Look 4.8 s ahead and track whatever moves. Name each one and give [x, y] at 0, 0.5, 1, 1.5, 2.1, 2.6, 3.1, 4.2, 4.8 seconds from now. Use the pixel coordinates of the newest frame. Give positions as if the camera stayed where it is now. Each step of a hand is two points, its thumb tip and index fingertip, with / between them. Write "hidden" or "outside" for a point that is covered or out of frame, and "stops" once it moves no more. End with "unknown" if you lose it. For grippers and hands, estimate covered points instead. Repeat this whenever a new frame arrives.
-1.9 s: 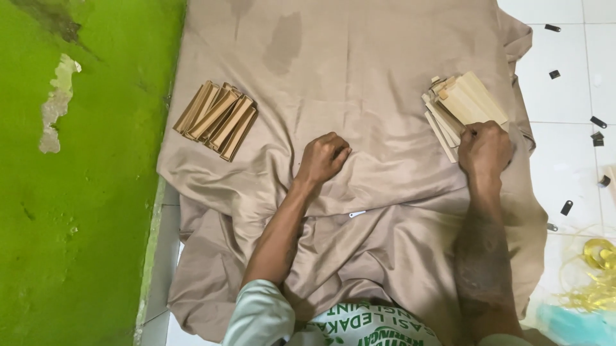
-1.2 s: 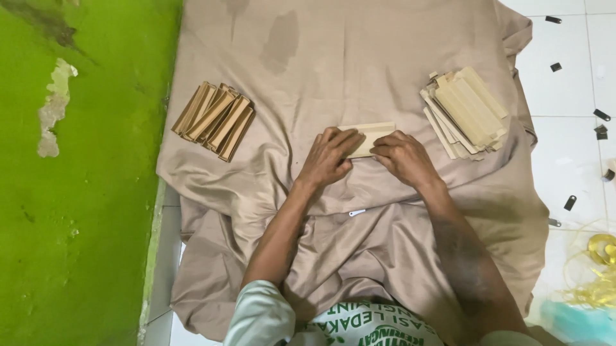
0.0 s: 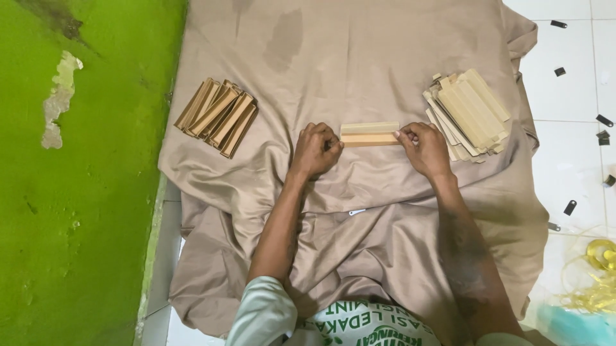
left hand: [340, 145]/[335, 146] [348, 147]/[340, 147] [345, 150]/[337, 148] [351, 150]/[348, 143] [345, 139]/[340, 139] [352, 137]/[341, 136] [360, 141]/[339, 129] [354, 153]/[360, 135] [357, 143]/[357, 139]
right hand: [395, 134]/[401, 135] [394, 146]/[400, 144] [391, 148]/[401, 143] [390, 147]/[391, 141] [391, 141]/[393, 137] [387, 139]/[397, 135] [376, 139]/[404, 127] [370, 173]/[375, 163] [385, 147]/[394, 139]

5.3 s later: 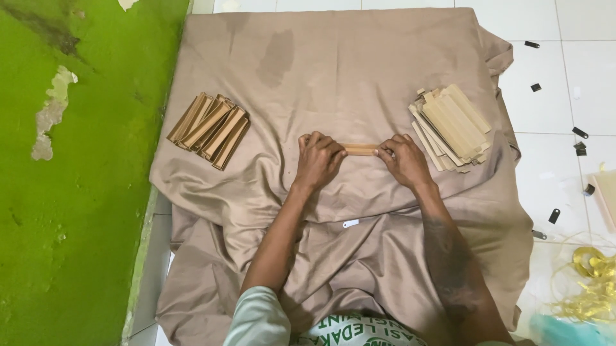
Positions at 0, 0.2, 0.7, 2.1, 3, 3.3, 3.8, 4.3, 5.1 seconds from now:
tan cardboard box blank: [361, 150] [358, 150] [356, 150] [348, 158] [359, 158] stops
left hand: [347, 155]/[343, 152] [342, 151]/[336, 147] [346, 148]/[332, 136] [343, 165]/[342, 149] [362, 176]/[355, 155] [347, 176]/[350, 160] [349, 186]/[349, 160] [348, 186]/[355, 139] [355, 176]/[353, 140]
right hand: [375, 152]/[380, 151] [373, 153]/[385, 153] [365, 152]/[388, 144] [363, 164]/[356, 161] [362, 166]/[369, 152] [373, 162]/[367, 151] [367, 193]/[364, 160] [363, 185]/[374, 120] [363, 165]/[368, 125]

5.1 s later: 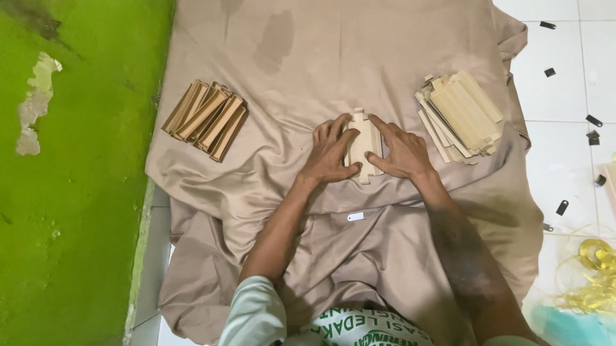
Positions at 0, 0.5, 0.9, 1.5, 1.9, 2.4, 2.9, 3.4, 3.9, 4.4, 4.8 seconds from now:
tan cardboard box blank: [363, 146] [366, 158] [365, 161] [366, 162] [367, 146] [365, 139] [364, 136] [365, 136] [365, 141] stops
left hand: [359, 170]/[358, 132] [358, 187]/[357, 130] [360, 194]/[356, 130] [362, 194]/[361, 131] [366, 163]/[350, 119] [349, 164]/[355, 132] [353, 169]/[354, 133] [357, 159]/[354, 132] [365, 159]/[356, 139] [333, 141]/[330, 137] [331, 145]/[336, 138]
right hand: [368, 158]/[373, 116] [372, 130]/[378, 130] [366, 139]/[370, 127] [368, 160]/[367, 144] [376, 200]/[368, 156] [366, 173]/[367, 157] [367, 162]/[371, 160] [365, 163]/[366, 152] [371, 155]/[373, 141] [397, 149]/[388, 144] [406, 147]/[399, 143]

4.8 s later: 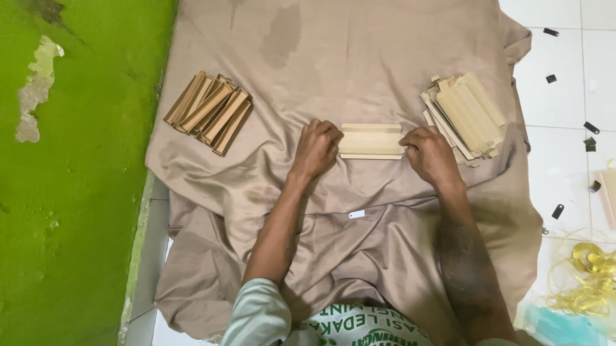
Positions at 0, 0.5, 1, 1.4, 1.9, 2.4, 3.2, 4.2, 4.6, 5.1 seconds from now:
left hand: [335, 142]/[340, 136] [341, 144]/[344, 134] [341, 143]/[349, 135] [338, 150]/[349, 137] [336, 159]/[343, 145] [345, 154]/[340, 151] [349, 143]/[344, 133] [365, 165]/[366, 152] [363, 165]/[364, 154] [350, 151]/[346, 142]
right hand: [410, 147]/[403, 142] [400, 147]/[406, 142] [400, 148]/[398, 141] [406, 152]/[396, 139] [401, 159]/[400, 146] [398, 151]/[404, 148] [390, 150]/[396, 142] [372, 175]/[390, 143] [396, 152]/[402, 135] [394, 150]/[401, 135]

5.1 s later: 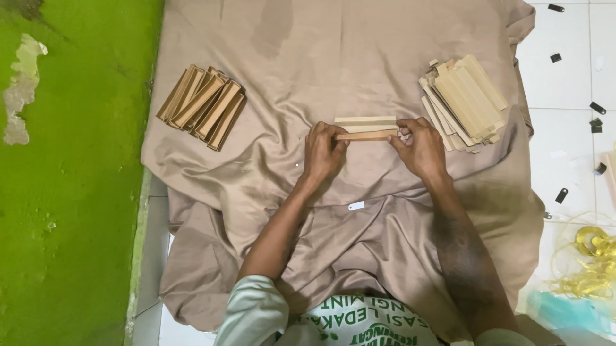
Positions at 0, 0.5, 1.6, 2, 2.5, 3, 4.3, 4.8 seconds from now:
left hand: [345, 140]/[342, 132] [339, 137]/[334, 129] [334, 134]/[321, 115] [358, 142]/[327, 119] [344, 146]/[332, 125] [341, 142]/[332, 136] [355, 151]/[355, 149] [365, 174]/[361, 147]
right hand: [391, 138]/[398, 122] [387, 137]/[394, 133] [389, 134]/[408, 123] [369, 140]/[409, 123] [387, 144]/[401, 125] [389, 142]/[395, 140] [376, 148]/[370, 143] [377, 168]/[383, 153]

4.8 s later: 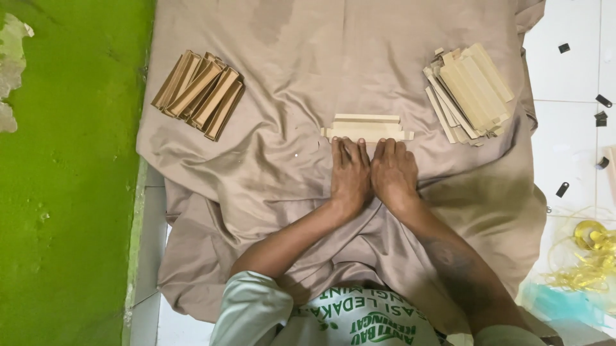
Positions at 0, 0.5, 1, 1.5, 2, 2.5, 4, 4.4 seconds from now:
left hand: [365, 167]/[362, 139] [363, 143]/[358, 122] [351, 137]/[355, 127] [346, 130]/[342, 127] [347, 126]/[340, 115] [344, 129]/[336, 118] [346, 137]/[339, 136] [347, 138]/[333, 129]
right hand: [378, 161]/[384, 145] [369, 183]/[361, 163] [388, 143]/[389, 131] [389, 127]/[401, 127] [388, 126]/[394, 117] [387, 127]/[401, 124] [386, 134]/[390, 132] [377, 135]/[396, 128]

